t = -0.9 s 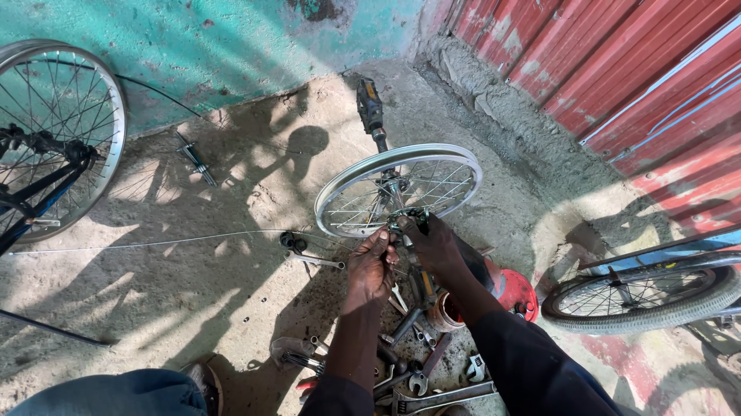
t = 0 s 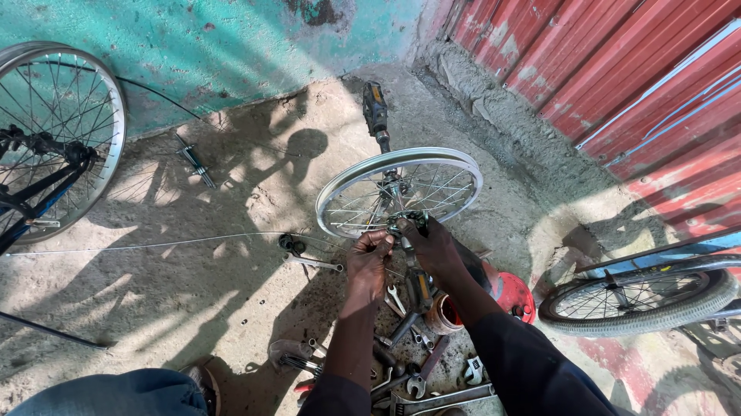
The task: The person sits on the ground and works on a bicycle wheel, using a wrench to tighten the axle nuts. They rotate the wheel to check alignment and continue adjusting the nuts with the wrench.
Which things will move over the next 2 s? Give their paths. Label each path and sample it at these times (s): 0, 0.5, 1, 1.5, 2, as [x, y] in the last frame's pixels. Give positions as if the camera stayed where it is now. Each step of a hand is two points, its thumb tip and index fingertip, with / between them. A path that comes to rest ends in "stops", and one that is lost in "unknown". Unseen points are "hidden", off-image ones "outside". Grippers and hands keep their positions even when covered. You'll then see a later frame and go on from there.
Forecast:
small silver spoked wheel with pedals: [398, 193] [394, 194] [397, 193] [407, 197] [414, 198]
left hand: [391, 236]/[387, 233] [381, 227]/[384, 240] [389, 218]/[381, 234] [398, 219]/[382, 234] [402, 214]/[383, 228]
right hand: [401, 218]/[410, 226] [401, 214]/[406, 233] [398, 223]/[404, 236] [409, 226]/[412, 247] [412, 239]/[413, 251]

